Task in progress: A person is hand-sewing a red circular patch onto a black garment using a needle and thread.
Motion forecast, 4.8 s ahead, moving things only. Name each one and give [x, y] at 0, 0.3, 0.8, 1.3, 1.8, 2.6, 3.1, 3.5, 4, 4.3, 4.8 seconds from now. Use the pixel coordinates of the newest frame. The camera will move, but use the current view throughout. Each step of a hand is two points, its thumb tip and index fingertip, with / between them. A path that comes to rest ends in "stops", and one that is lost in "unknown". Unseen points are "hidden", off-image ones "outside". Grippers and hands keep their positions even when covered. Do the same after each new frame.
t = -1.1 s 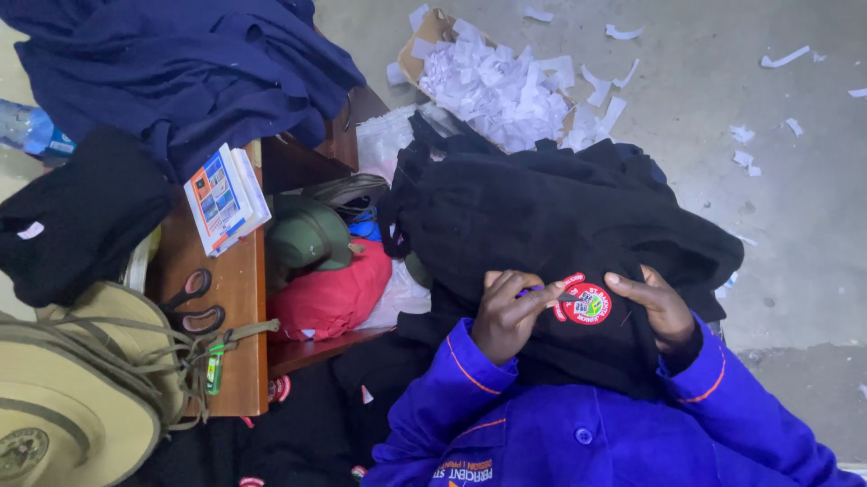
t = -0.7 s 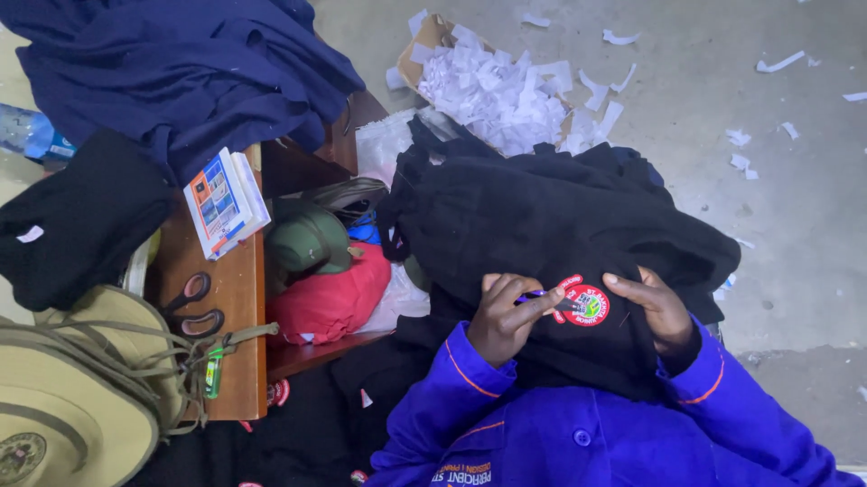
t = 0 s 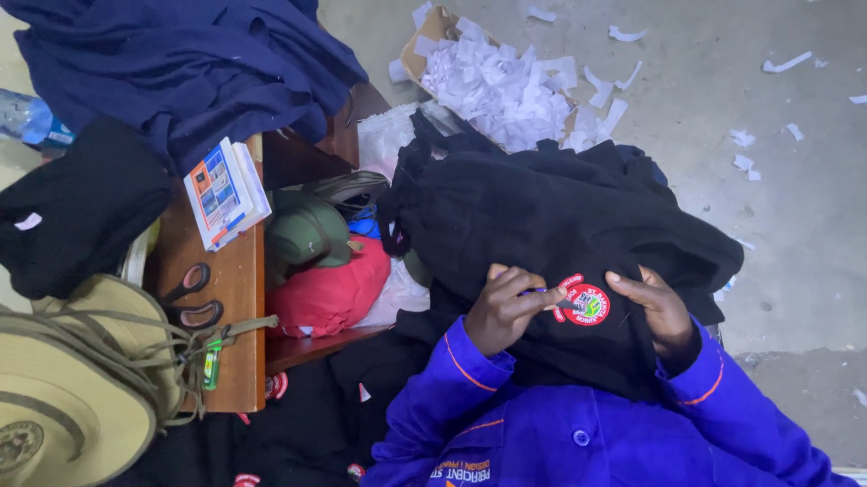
small purple-handled thread snips: [551, 300] [551, 296] [552, 304] [551, 299] [553, 302] [555, 309] [553, 306] [556, 304] [553, 300] [554, 304] [556, 317]
left hand: [556, 305]/[566, 294] [556, 306]/[565, 290] [554, 310]/[560, 290] [555, 309]/[561, 288] [558, 313]/[565, 292] [556, 314]/[560, 295] [557, 316]/[565, 299] [557, 313]/[565, 298] [555, 310]/[561, 293] [559, 314]/[564, 296] [563, 329]/[565, 305]

